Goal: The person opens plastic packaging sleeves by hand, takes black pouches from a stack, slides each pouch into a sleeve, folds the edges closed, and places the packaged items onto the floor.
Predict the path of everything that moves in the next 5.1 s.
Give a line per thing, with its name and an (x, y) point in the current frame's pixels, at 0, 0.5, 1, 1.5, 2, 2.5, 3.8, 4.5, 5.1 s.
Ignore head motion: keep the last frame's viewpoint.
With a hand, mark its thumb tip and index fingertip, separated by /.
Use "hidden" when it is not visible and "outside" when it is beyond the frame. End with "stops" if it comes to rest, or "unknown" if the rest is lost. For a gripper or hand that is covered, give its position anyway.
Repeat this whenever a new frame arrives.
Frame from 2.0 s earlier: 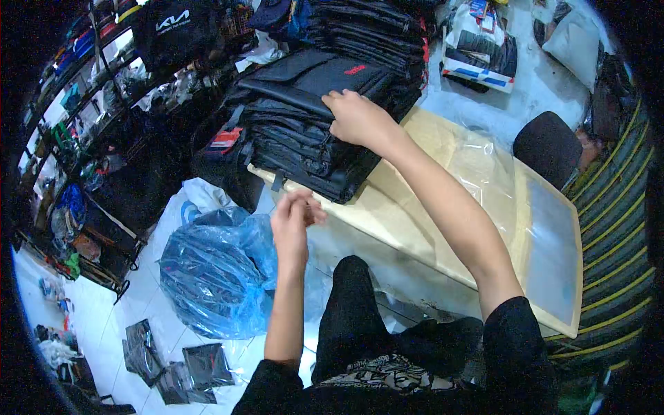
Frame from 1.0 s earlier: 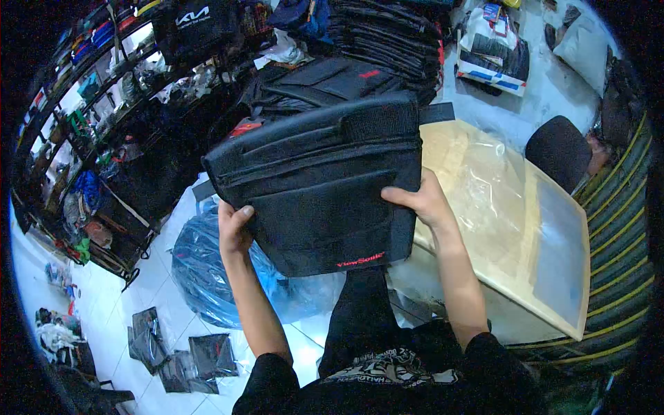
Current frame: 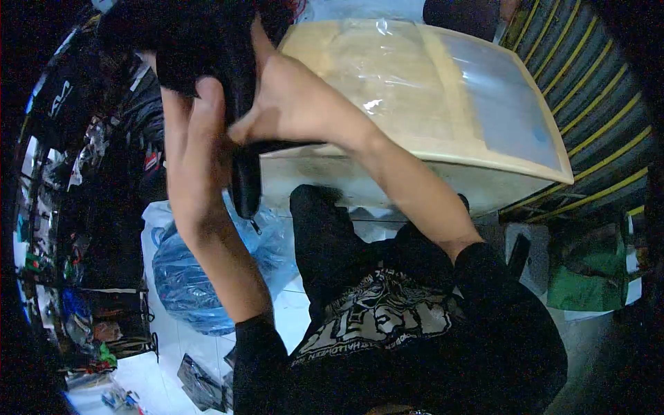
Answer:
black ViewSonic pouch: (213, 62) (511, 50) (443, 190) (423, 159) (448, 155) (399, 137) (432, 95) (392, 73) (388, 74)
clear plastic sleeve: (376, 71) (376, 71) (384, 68) (376, 63) (389, 64) (350, 65) (378, 44) (387, 85) (385, 100)
left hand: (211, 98)/(187, 71) (334, 96)/(335, 61) (362, 81)/(360, 76) (361, 88)/(366, 75) (399, 95)/(404, 85) (358, 113)/(355, 108) (454, 50)/(456, 44) (458, 137)/(479, 116) (435, 163)/(463, 139)

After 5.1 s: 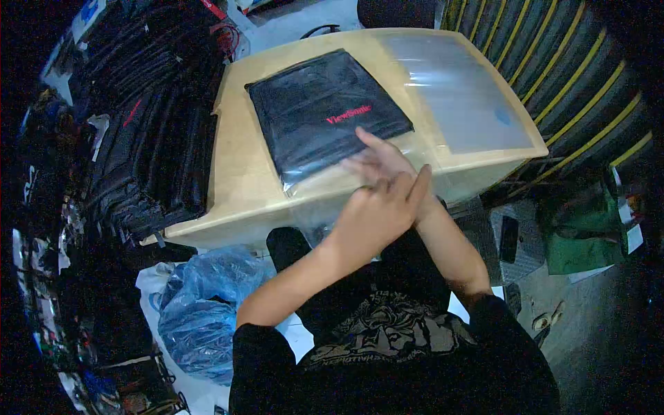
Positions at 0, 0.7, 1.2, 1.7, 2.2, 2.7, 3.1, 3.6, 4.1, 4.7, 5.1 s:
black ViewSonic pouch: (324, 116) (314, 116) (334, 130) (330, 129) (323, 131) (327, 149) (328, 161) (325, 160) (279, 346) (292, 370) outside
clear plastic sleeve: (330, 140) (326, 152) (341, 155) (337, 156) (332, 160) (333, 171) (335, 181) (329, 173) (285, 344) (296, 370) outside
left hand: (395, 201)/(420, 168) (273, 248)/(270, 230) (288, 78)/(277, 77) (291, 79)/(275, 67) (298, 112)/(283, 98) (268, 228)/(250, 220) (289, 239)/(290, 248) (287, 241)/(295, 246) outside (292, 409)/(292, 405) outside
right hand: (362, 125)/(345, 140) (428, 209)/(413, 194) (323, 71)/(334, 60) (331, 88)/(336, 68) (348, 121)/(350, 97) (428, 181)/(436, 168) (413, 209)/(415, 218) (413, 207)/(402, 210) (469, 308)/(416, 304) (289, 330)/(291, 336) (281, 311)/(281, 316)

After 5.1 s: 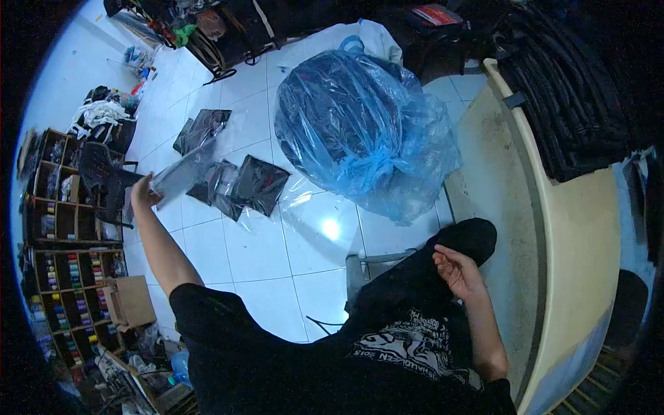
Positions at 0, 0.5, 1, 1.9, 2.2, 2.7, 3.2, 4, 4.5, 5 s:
black ViewSonic pouch: (187, 170) (201, 163) hidden hidden hidden hidden hidden hidden hidden hidden
clear plastic sleeve: (187, 170) (201, 163) hidden hidden hidden hidden hidden hidden hidden hidden
clear plastic sleeve: (566, 374) (566, 374) (566, 374) (567, 378) (569, 375) (589, 293) (588, 290) (583, 313) (570, 325) (561, 338)
left hand: (150, 172)/(157, 179) (253, 195)/(247, 196) (522, 360)/(522, 357) (569, 374)/(575, 378) (578, 368)/(580, 368) (573, 292)/(587, 293) (563, 321)/(562, 315) (600, 336)/(602, 332) (505, 407)/(511, 410) outside
right hand: (449, 252)/(437, 247) (466, 283)/(457, 274) (551, 384)/(558, 381) (561, 390)/(560, 388) (557, 394)/(561, 392) (562, 340)/(566, 343) (561, 345)/(571, 339) (546, 384)/(555, 380) (584, 330)/(583, 317) (607, 318)/(608, 298)

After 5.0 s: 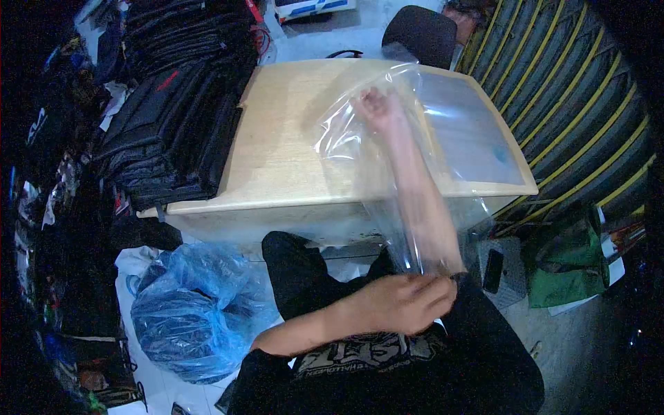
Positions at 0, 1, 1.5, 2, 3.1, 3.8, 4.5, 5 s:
clear plastic sleeve: (399, 161) (397, 156) (386, 153) (358, 164) (358, 161) (365, 165) (353, 174) (358, 145)
left hand: (436, 305)/(450, 288) (424, 287)/(447, 266) (412, 283)/(417, 260) (358, 112)/(327, 105) (287, 84)/(278, 84) (299, 91)/(286, 84) (317, 84)/(301, 86) (376, 135)/(362, 122)
right hand: (392, 87)/(370, 88) (361, 78)/(379, 68) (345, 37)/(387, 50) (337, 62)/(368, 69) (391, 89)/(395, 81) (400, 87)/(393, 85) (354, 162)/(369, 141) (359, 87)/(373, 82)

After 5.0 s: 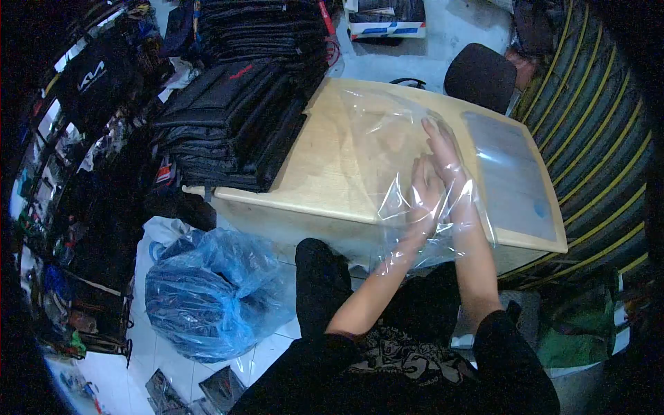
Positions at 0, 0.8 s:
clear plastic sleeve: (413, 176) (443, 158)
left hand: (431, 170)/(419, 155) (425, 191)/(425, 177)
right hand: (422, 121)/(435, 118) (414, 148)/(428, 134)

